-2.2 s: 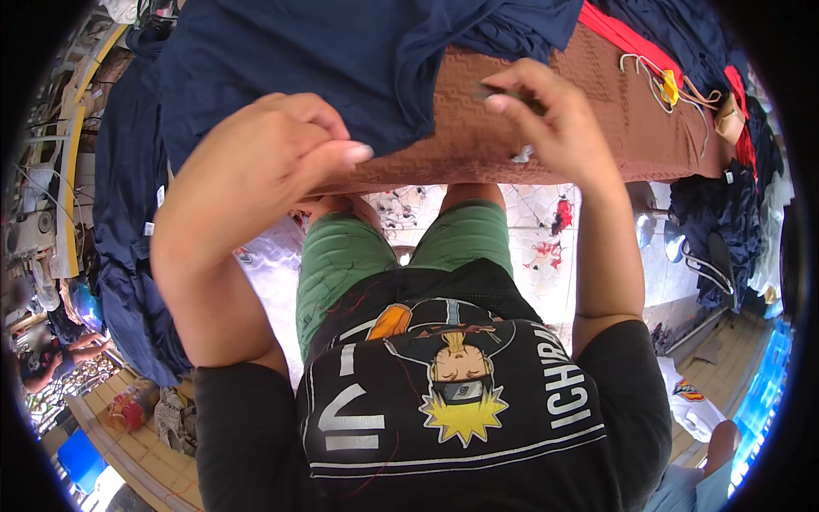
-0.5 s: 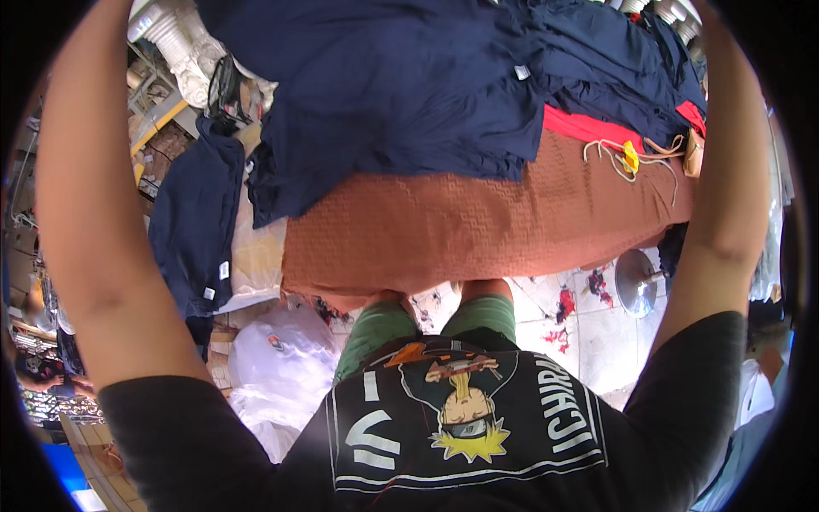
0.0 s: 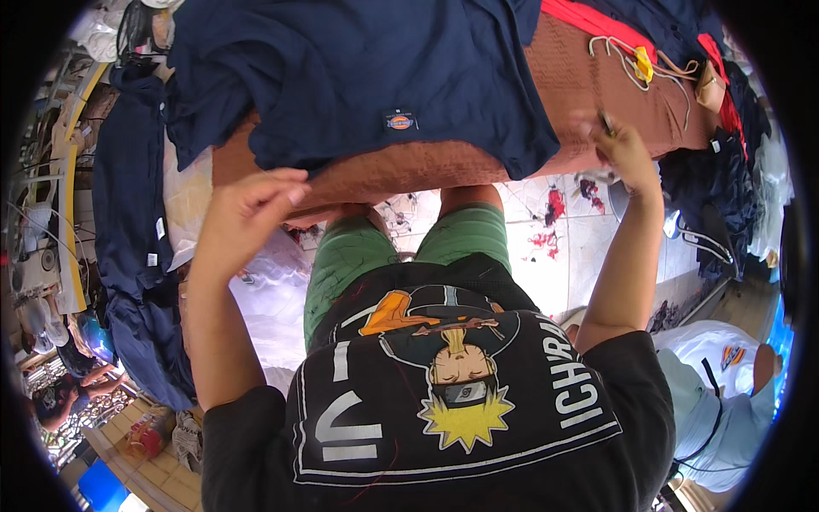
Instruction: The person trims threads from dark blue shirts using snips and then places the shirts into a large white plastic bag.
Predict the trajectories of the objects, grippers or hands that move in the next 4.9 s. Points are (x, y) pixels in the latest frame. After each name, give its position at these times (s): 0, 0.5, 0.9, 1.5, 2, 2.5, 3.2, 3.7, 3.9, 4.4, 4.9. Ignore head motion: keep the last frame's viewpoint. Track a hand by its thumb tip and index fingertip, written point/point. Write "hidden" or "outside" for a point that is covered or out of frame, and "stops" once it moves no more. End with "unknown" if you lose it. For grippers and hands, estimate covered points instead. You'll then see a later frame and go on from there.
dark blue T-shirt: (371, 77) (370, 78) (360, 72) (379, 88) (381, 99) (372, 107) stops
black and yellow thread snips: (605, 124) (456, 136) (461, 134) (586, 96) (458, 133) (459, 130) (444, 133) (441, 140) (434, 144) (448, 141) (459, 127)
left hand: (297, 195)/(301, 185) (360, 144)/(365, 113) (275, 124)/(253, 106) (333, 144)/(329, 132) (407, 163)/(407, 144) (337, 157)/(347, 167) (406, 167)/(407, 124) (407, 147)/(399, 150) (409, 142)/(399, 142) (409, 144)/(405, 140) (414, 175)/(419, 145)
right hand: (583, 126)/(574, 119) (449, 137)/(447, 122) (456, 140)/(456, 120) (587, 98)/(584, 84) (444, 137)/(438, 122) (433, 142)/(432, 126) (417, 141)/(423, 144) (429, 145)/(426, 128) (436, 152)/(432, 141) (420, 152)/(423, 144) (430, 138)/(431, 136)

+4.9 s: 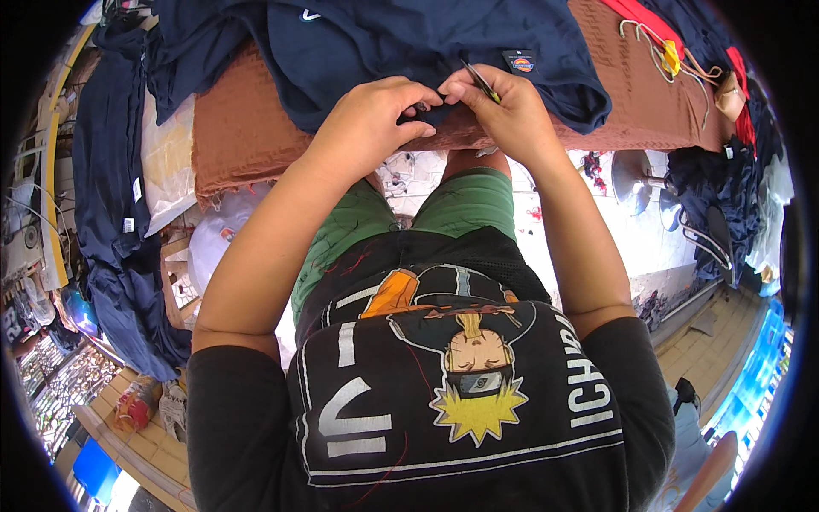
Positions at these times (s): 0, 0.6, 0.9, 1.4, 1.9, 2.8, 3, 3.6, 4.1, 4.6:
black and yellow thread snips: (482, 83) (457, 116) (469, 102) (456, 104) (455, 113) (453, 101) (451, 107) (446, 109) (457, 109) (449, 94)
left hand: (425, 132)/(434, 99) (424, 119)/(427, 104) (427, 104)/(421, 104) (427, 96)/(419, 97) (425, 102)/(418, 99) (409, 108)/(402, 107) (410, 102)/(405, 102) (409, 98)/(406, 98) (385, 106)/(377, 110) (401, 109)/(385, 99)
right hand: (449, 92)/(449, 89) (452, 117)/(447, 101) (449, 109)/(453, 90) (450, 113)/(449, 99) (446, 125)/(445, 111) (449, 112)/(439, 98) (447, 116)/(435, 104) (441, 121)/(427, 108) (453, 120)/(438, 103) (441, 103)/(433, 90)

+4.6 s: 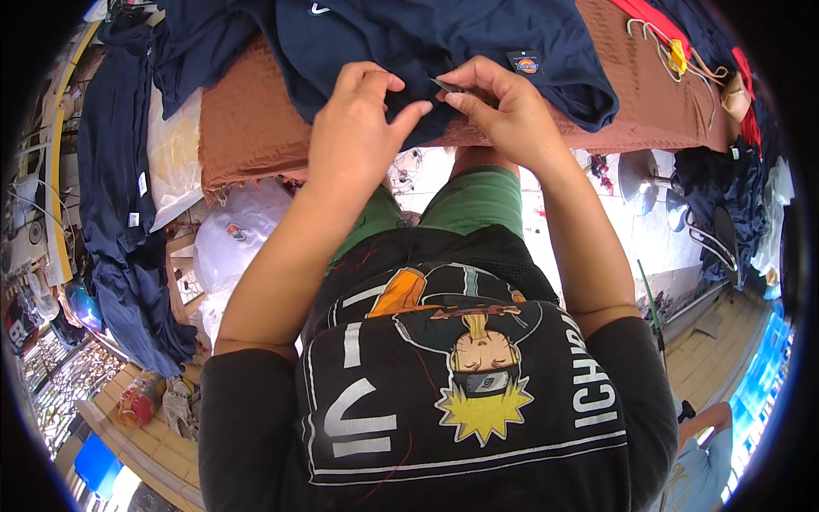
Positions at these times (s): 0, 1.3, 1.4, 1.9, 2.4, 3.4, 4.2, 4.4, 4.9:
dark blue T-shirt: (394, 45) (382, 14) (380, 14) (382, 14) (384, 16) (383, 16) (383, 23) stops
black and yellow thread snips: (461, 90) (426, 63) (428, 59) (465, 38) (448, 51) (441, 84) (454, 102) (464, 98) (467, 93)
left hand: (413, 103)/(396, 93) (376, 48)/(381, 52) (380, 48)/(383, 52) (391, 53)/(390, 57) (400, 60)/(400, 63) (392, 53)/(398, 59) (394, 108)/(403, 77) (401, 93)/(401, 83) (408, 86)/(404, 78)
right hand: (453, 99)/(444, 86) (415, 69)/(408, 52) (413, 66)/(407, 52) (423, 56)/(419, 47) (410, 68)/(409, 69) (427, 97)/(426, 82) (422, 115)/(432, 107) (429, 109)/(437, 105) (436, 106)/(444, 100)

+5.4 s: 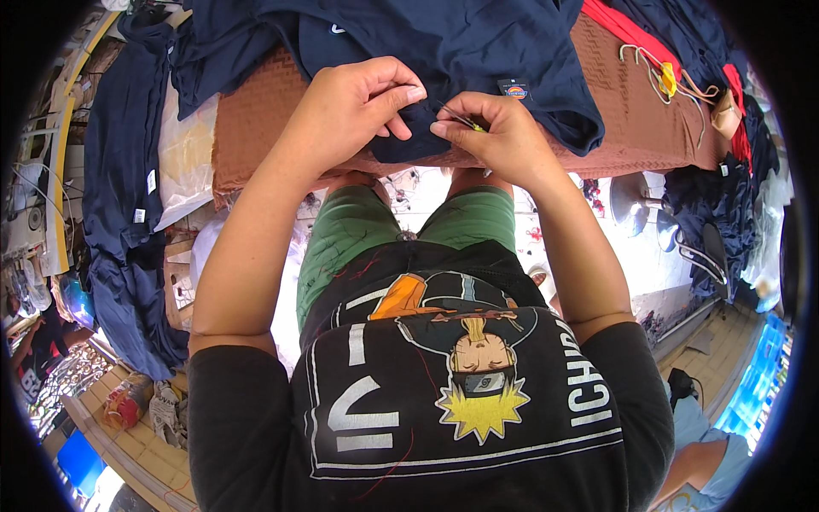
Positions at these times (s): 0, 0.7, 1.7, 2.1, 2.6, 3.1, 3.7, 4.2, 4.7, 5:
dark blue T-shirt: (403, 46) (402, 44) (402, 55) (402, 55) (411, 37) (422, 29) (411, 28) (409, 25) (412, 27) (413, 1)
black and yellow thread snips: (462, 119) (454, 109) hidden hidden (590, 63) (598, 64) (555, 127) (507, 103) (517, 90) (590, 124)
left hand: (417, 91)/(416, 96) (417, 89)/(416, 93) (304, 103)/(282, 149) (417, 182)/(428, 144) (371, 75)/(379, 85) (429, 78)/(443, 77) (433, 91)/(442, 87) (436, 102)/(449, 95) (439, 103)/(451, 94) (418, 59)/(432, 15)
right hand: (438, 131)/(443, 127) (442, 121)/(440, 107) (586, 344)/(543, 329) (656, 425)/(635, 442) (555, 59)/(553, 75) (563, 60)/(564, 56) (494, 116)/(502, 111) (499, 121)/(495, 84) (503, 112)/(491, 81) (571, 124)/(549, 97)

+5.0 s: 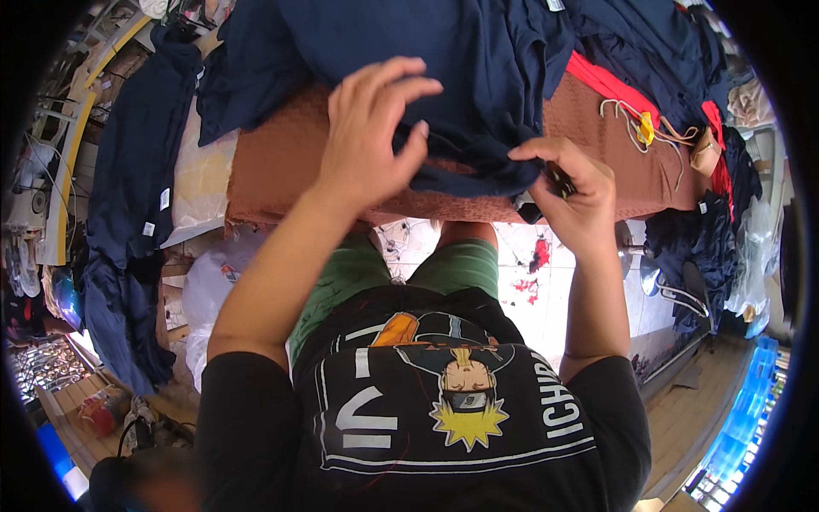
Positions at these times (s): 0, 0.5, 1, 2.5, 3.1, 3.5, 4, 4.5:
dark blue T-shirt: (416, 70) (454, 60) (440, 74) (439, 115) (444, 120) (444, 120) (444, 120) (443, 112)
black and yellow thread snips: (558, 179) (713, 209) hidden (487, 185) (465, 185) (456, 191) (480, 174) (480, 169)
left hand: (416, 124)/(430, 86) (407, 74)/(412, 48) (429, 191)/(424, 139) (434, 183)/(435, 165) (416, 195)/(418, 185) (422, 196)/(424, 186) (410, 185)/(403, 174) (439, 177)/(438, 170)
right hand: (543, 180)/(523, 158) (694, 197)/(693, 163) (646, 166)/(640, 132) (465, 187)/(467, 171) (460, 190)/(455, 173) (456, 195)/(449, 179) (469, 179)/(471, 160) (457, 175)/(460, 175)

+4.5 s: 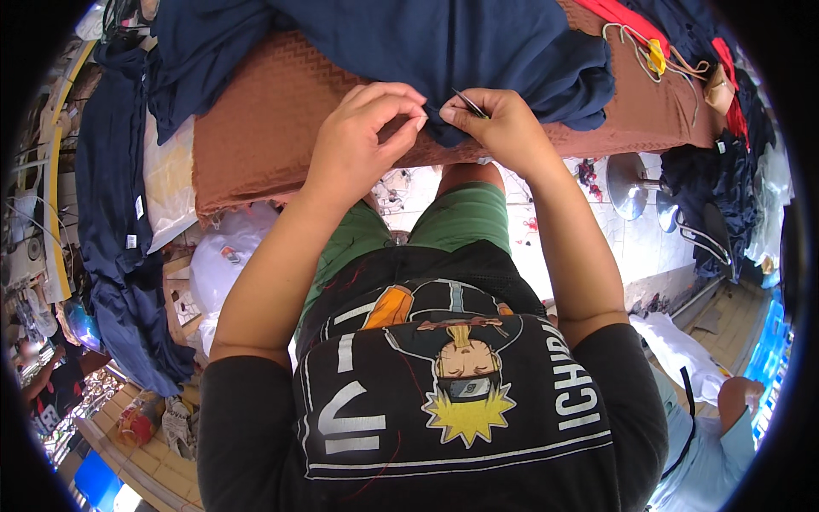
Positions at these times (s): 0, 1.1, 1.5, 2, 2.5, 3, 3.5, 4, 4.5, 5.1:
dark blue T-shirt: (416, 45) (423, 39) (417, 59) (417, 59) (416, 53) (401, 30) (395, 21) (392, 18) (394, 25) (395, 26)
black and yellow thread snips: (471, 105) (488, 118) (433, 230) (484, 125) (470, 119) (488, 95) (475, 82) (501, 48) (510, 89) (505, 102)
left hand: (420, 120)/(417, 112) (420, 113)/(420, 95) (362, 142)/(344, 137) (392, 150)/(392, 139) (450, 143)/(421, 113) (393, 77)/(388, 91) (435, 114)/(394, 74) (418, 115)/(418, 66) (412, 92)/(413, 93) (434, 112)/(427, 104)
right hand: (443, 115)/(448, 114) (455, 132)/(459, 101) (429, 235)/(423, 222) (464, 126)/(461, 112) (453, 120)/(449, 100) (435, 97)/(443, 88) (427, 81)/(443, 75) (448, 37)/(453, 29) (497, 100)/(490, 58) (495, 111)/(473, 73)

